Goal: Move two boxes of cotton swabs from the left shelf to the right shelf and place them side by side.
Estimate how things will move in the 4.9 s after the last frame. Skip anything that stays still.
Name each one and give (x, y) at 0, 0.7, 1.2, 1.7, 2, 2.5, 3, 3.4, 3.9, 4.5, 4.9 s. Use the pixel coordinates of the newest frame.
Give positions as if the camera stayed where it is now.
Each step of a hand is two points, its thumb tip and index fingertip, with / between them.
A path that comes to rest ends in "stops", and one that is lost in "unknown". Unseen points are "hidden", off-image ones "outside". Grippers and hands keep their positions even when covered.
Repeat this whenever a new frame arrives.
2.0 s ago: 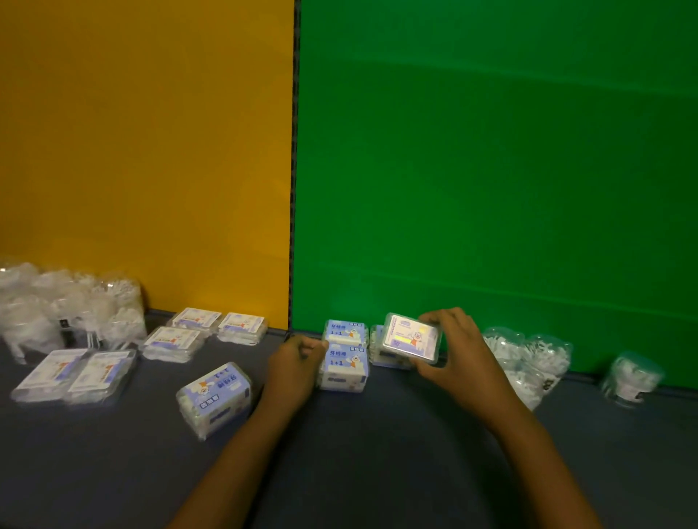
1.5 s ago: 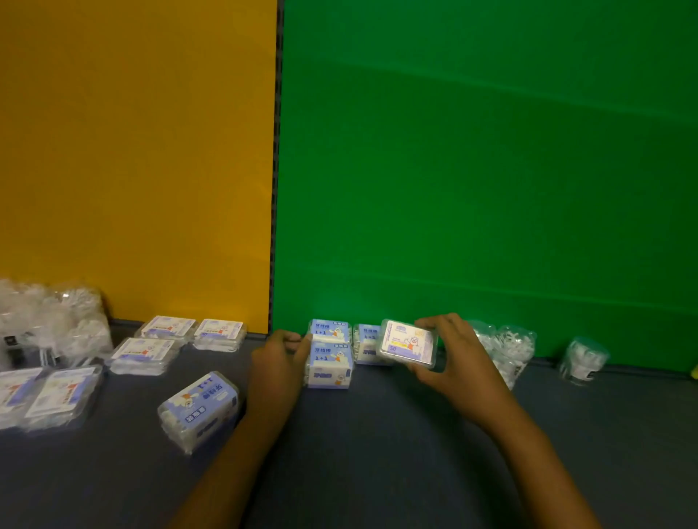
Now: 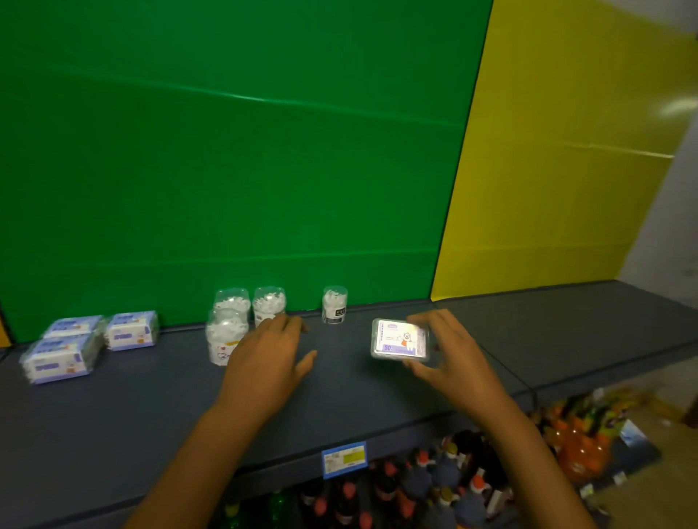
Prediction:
flat clear box of swabs: (399, 340) (427, 286) (404, 290) (392, 302) (389, 306) stops
left hand: (317, 348)/(306, 325) (368, 291)/(361, 277) (371, 288)/(361, 276) (371, 295)/(362, 283) (370, 296)/(360, 283) (359, 296)/(347, 278) (254, 357)/(229, 335) outside outside outside outside
right hand: (405, 361)/(408, 323) (432, 300)/(435, 274) (410, 299)/(409, 278) (400, 308)/(397, 294) (397, 309)/(393, 298) (392, 287)/(389, 271) (313, 319)/(312, 295) (132, 393)/(140, 344) outside outside outside

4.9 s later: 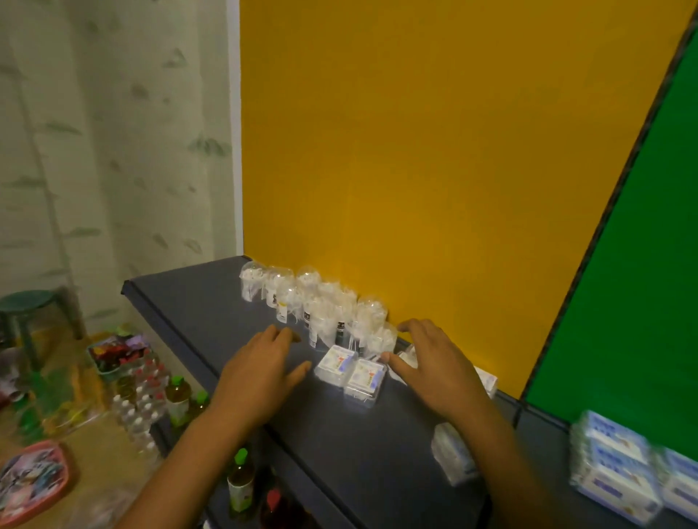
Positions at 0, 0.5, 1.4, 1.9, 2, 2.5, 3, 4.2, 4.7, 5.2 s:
flat clear box of swabs: (336, 365) (336, 365) (348, 334) (385, 364) (387, 369) (406, 377) (539, 525) (622, 441) (609, 428) outside
blue and white cotton swab pack: (454, 453) (454, 453) (454, 453) (460, 447) (463, 448) (511, 451) outside outside (691, 519) (687, 514)
left hand: (314, 355)/(304, 329) (341, 368)/(326, 352) (339, 342)/(335, 318) (372, 356)/(378, 336) (375, 360)/(381, 339) (392, 368)/(400, 342) (509, 501)/(510, 446) (594, 428)/(588, 392) (586, 417)/(579, 385) (694, 456)/(689, 416)
right hand: (382, 349)/(396, 322) (389, 367)/(404, 346) (406, 349)/(424, 332) (425, 432)/(470, 410) (428, 447)/(476, 423) (472, 468)/(511, 416) outside outside outside outside

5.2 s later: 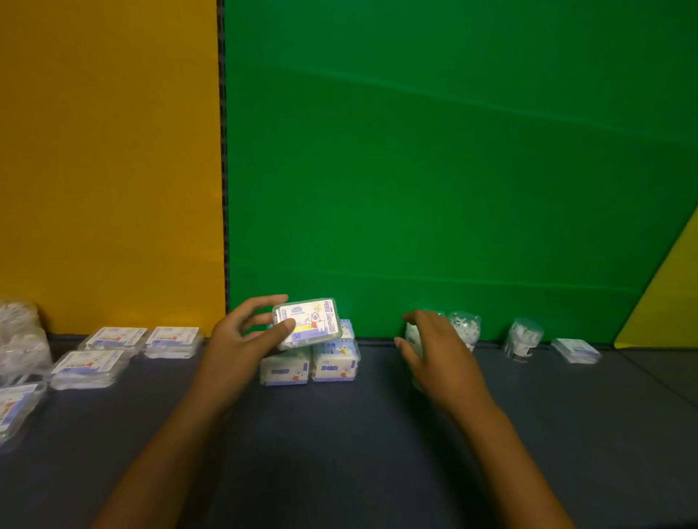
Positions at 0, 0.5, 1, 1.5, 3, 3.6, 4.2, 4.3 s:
flat clear box of swabs: (306, 323) (488, 397) (678, 477) (649, 368) (620, 343) stops
left hand: (290, 321)/(287, 294) (455, 388)/(450, 358) (628, 464)/(614, 432) (623, 368)/(610, 348) (606, 335)/(590, 329) (612, 337)/(592, 323) (619, 372)/(581, 344) (613, 389)/(571, 360)
right hand: (398, 337)/(405, 318) (568, 423)/(579, 379) outside outside (657, 337)/(648, 316) (654, 335)/(641, 313) (645, 362)/(621, 329) (643, 372)/(616, 336)

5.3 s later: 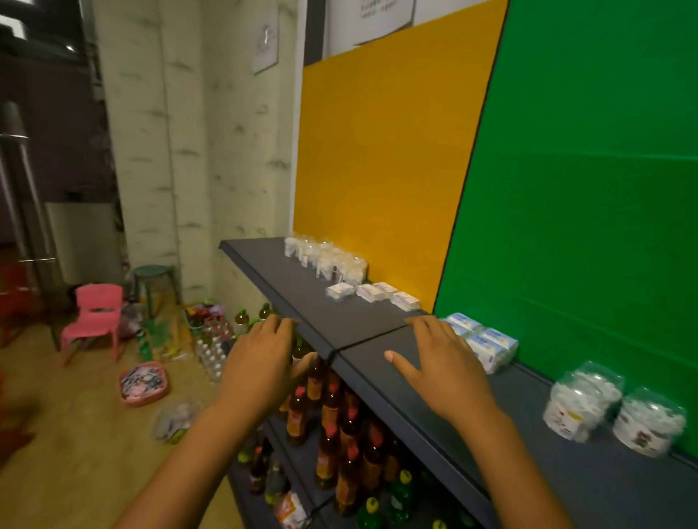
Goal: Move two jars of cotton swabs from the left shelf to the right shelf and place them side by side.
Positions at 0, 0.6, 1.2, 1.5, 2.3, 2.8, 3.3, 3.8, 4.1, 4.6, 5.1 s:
small clear swab jar with black label: hidden hidden (322, 265) (322, 265) (319, 262) (312, 252) (310, 251) (317, 252) (329, 261) (371, 301) (454, 323)
small clear swab jar with black label: hidden hidden (354, 277) (354, 277) (353, 275) (357, 279) (359, 269) (367, 262) (385, 277) (442, 346) (553, 400)
left hand: (320, 350)/(300, 321) (282, 268)/(271, 250) (295, 260)/(291, 249) (305, 254)/(304, 245) (319, 267)/(317, 256) (314, 260)/(312, 248) (314, 255)/(317, 246) (317, 256)/(323, 251) (330, 267)/(336, 260) (370, 310)/(378, 298) (451, 335)/(458, 315)
right hand: (387, 347)/(406, 317) (332, 271)/(346, 255) (329, 266)/(342, 255) (332, 255)/(348, 245) (345, 258)/(359, 253) (338, 268)/(362, 260) (342, 264)/(360, 250) (355, 259)/(361, 244) (370, 269)/(381, 255) (420, 327)/(440, 315) (524, 368)/(561, 362)

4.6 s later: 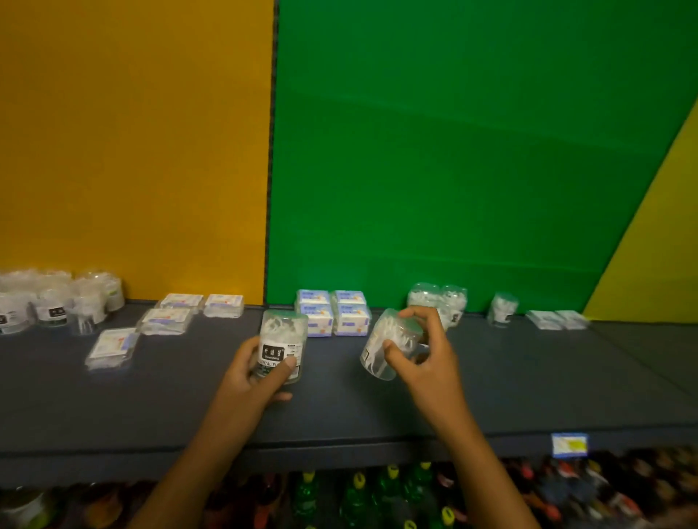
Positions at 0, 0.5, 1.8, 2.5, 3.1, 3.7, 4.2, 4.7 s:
small clear swab jar with black label: (280, 346) (385, 315) (476, 275) (498, 298) (500, 317) stops
small clear swab jar with black label: (390, 345) (481, 335) (491, 292) (484, 309) (483, 301) stops
left hand: (289, 360)/(281, 335) (391, 328)/(384, 304) (494, 285)/(475, 269) (518, 307)/(498, 290) (516, 326)/(502, 312) (518, 326)/(492, 301) (462, 330)/(431, 305) (297, 424)/(246, 394)
right hand: (384, 343)/(399, 318) (478, 326)/(493, 305) (502, 290)/(500, 268) (499, 304)/(491, 290) (537, 302)/(534, 290) (545, 306)/(541, 294) (502, 314)/(497, 295) (368, 355)/(359, 321)

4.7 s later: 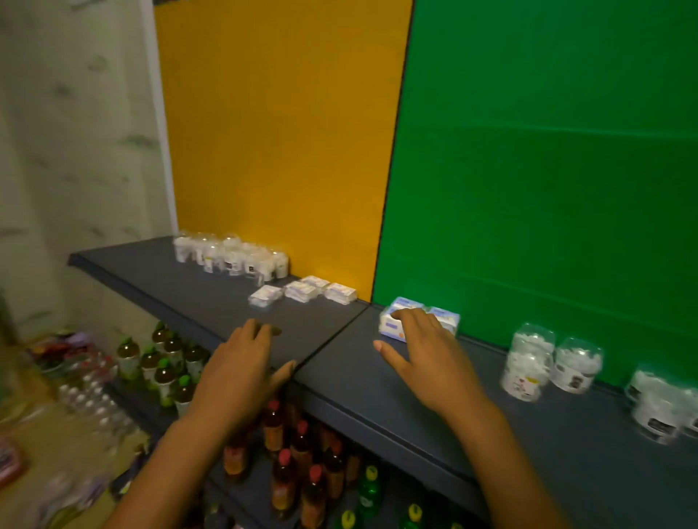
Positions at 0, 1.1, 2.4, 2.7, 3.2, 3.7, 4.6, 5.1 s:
domed swab jar with white and yellow label: hidden (210, 237) (214, 257) (205, 246) (202, 243) (195, 232) (219, 267) (305, 299)
small clear swab jar with black label: hidden (234, 263) (234, 263) (234, 263) (235, 264) (236, 246) (311, 320) (405, 388)
left hand: (301, 359)/(282, 327) (213, 259)/(198, 241) (214, 265)/(207, 254) (207, 259)/(196, 245) (205, 255)/(197, 242) (200, 243)/(192, 229) (201, 272)/(227, 268) (286, 316)/(306, 296)
right hand: (376, 338)/(392, 315) (262, 242)/(272, 228) (229, 240)/(243, 235) (231, 242)/(239, 237) (221, 259)/(234, 245) (225, 236)/(241, 222) (288, 313)/(312, 293) (377, 379)/(412, 352)

